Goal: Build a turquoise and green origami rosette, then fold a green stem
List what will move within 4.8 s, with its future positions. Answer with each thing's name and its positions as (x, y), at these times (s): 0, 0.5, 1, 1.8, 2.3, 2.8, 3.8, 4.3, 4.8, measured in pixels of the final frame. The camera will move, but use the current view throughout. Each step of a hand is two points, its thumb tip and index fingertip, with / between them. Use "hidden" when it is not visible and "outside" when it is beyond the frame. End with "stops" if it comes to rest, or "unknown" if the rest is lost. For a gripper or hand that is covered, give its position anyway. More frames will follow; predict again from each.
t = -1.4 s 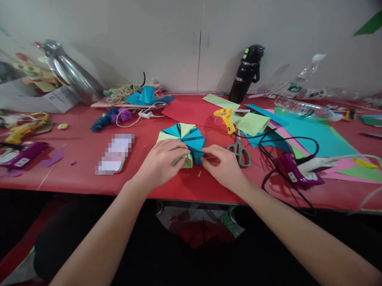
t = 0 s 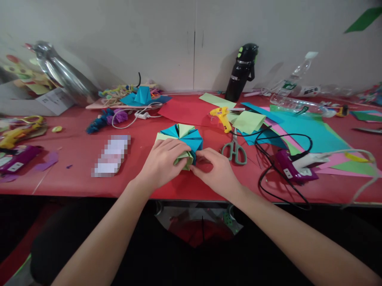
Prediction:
turquoise and green origami rosette: (180, 144) (177, 145) (178, 145) (176, 145) (172, 146) (173, 145) (176, 147) stops
left hand: (183, 156)/(190, 153) (187, 153)/(194, 150) (182, 153)/(189, 156) (186, 152)/(189, 149) (188, 157)/(195, 155) (186, 159)/(196, 155) (184, 157)/(194, 146) (188, 158)/(195, 153) (189, 162)/(195, 148)
right hand: (193, 166)/(191, 159) (200, 158)/(191, 156) (194, 163)/(196, 159) (201, 159)/(200, 160) (196, 165)/(194, 167) (195, 163)/(192, 165) (197, 164)/(197, 166) (195, 160)/(197, 168) (197, 157)/(204, 166)

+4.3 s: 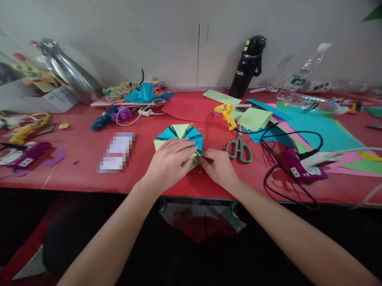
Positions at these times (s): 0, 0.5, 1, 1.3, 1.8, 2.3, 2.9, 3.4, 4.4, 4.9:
turquoise and green origami rosette: (178, 144) (181, 144) (183, 147) (186, 148) (201, 150) (200, 150) (194, 152) (196, 160) (194, 150) (198, 149)
left hand: (192, 155)/(200, 150) (194, 159)/(200, 145) (165, 146)/(167, 130) (158, 159)/(165, 149) (177, 157)/(177, 161) (173, 159)/(173, 162) (161, 154)/(166, 144) (169, 159)/(179, 154) (190, 159)/(197, 149) (186, 157)/(192, 141)
right hand: (199, 157)/(202, 166) (201, 154)/(209, 163) (201, 156)/(207, 163) (212, 155)/(213, 162) (225, 158)/(217, 159) (219, 158)/(213, 158) (226, 148)/(222, 142) (216, 157)/(216, 160) (220, 164)/(228, 169) (217, 158)/(216, 163)

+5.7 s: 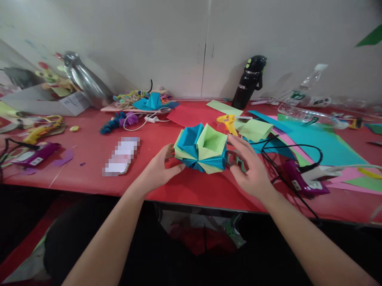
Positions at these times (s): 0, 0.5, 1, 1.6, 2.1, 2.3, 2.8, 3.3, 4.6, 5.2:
turquoise and green origami rosette: (201, 148) (208, 145) (204, 152) (200, 150) (199, 150) (194, 150) (170, 130) (160, 127) stops
light green paper sheet: (255, 130) (255, 130) (255, 130) (255, 130) (255, 130) (255, 130) (255, 130) hidden (202, 183) (200, 179)
left hand: (188, 165)/(184, 145) (178, 161)/(174, 138) (172, 163)/(172, 130) (183, 163)/(181, 149) (172, 147)/(168, 140) (173, 154)/(174, 152) (182, 169)/(187, 146) (179, 169)/(187, 153) (205, 175)/(204, 158) (195, 160)/(194, 163)
right hand: (233, 163)/(228, 138) (234, 160)/(231, 146) (237, 157)/(232, 145) (221, 160)/(224, 154) (228, 154)/(223, 155) (216, 167)/(210, 158) (232, 156)/(225, 154) unknown

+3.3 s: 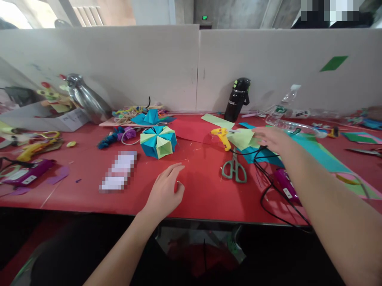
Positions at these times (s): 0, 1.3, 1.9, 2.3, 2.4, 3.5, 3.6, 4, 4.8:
light green paper sheet: hidden (199, 196) (197, 192) (213, 203) (211, 203) (208, 199) stops
left hand: (177, 182)/(184, 166) (202, 188)/(200, 171) (192, 174)/(191, 176) (194, 187)/(190, 166) (193, 186)/(196, 181) (196, 184)/(195, 184) (192, 182)/(195, 183) (188, 185)/(189, 191) (180, 188)/(189, 189)

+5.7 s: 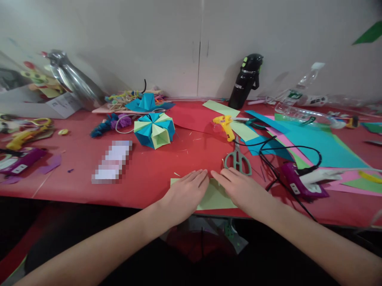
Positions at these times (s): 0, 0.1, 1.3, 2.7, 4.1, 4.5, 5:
light green paper sheet: (208, 194) (208, 194) (210, 194) (212, 204) (207, 198) (206, 198) (205, 200)
left hand: (197, 190)/(210, 178) (197, 191)/(210, 179) (174, 186)/(181, 181) (185, 187)/(183, 190) (183, 185)/(185, 189) (181, 191)/(183, 190) (194, 183)/(194, 185)
right hand: (230, 184)/(215, 178) (228, 184)/(210, 175) (241, 187)/(233, 183) (232, 184)/(234, 190) (226, 185)/(227, 189) (234, 190)/(227, 194) (217, 185)/(217, 188)

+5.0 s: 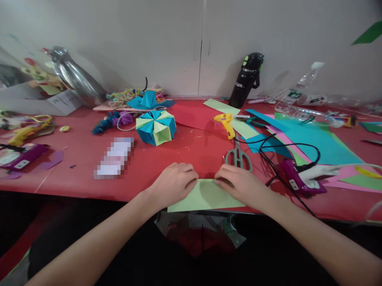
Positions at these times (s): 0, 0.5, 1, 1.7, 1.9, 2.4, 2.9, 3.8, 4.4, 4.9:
left hand: (196, 178)/(195, 181) (199, 179)/(197, 183) (203, 185)/(203, 187) (200, 185)/(200, 189) (200, 185)/(196, 188) (197, 185)/(192, 188) (192, 181)/(184, 193) (186, 178)/(191, 178) (196, 182)/(193, 185) (190, 185)/(195, 185)
right hand: (218, 180)/(218, 184) (216, 181)/(216, 184) (210, 184)/(210, 189) (211, 187)/(209, 187) (210, 187)/(209, 186) (212, 185)/(212, 188) (216, 183)/(215, 185) (219, 180)/(215, 181) (212, 182)/(210, 184) (213, 183)/(212, 185)

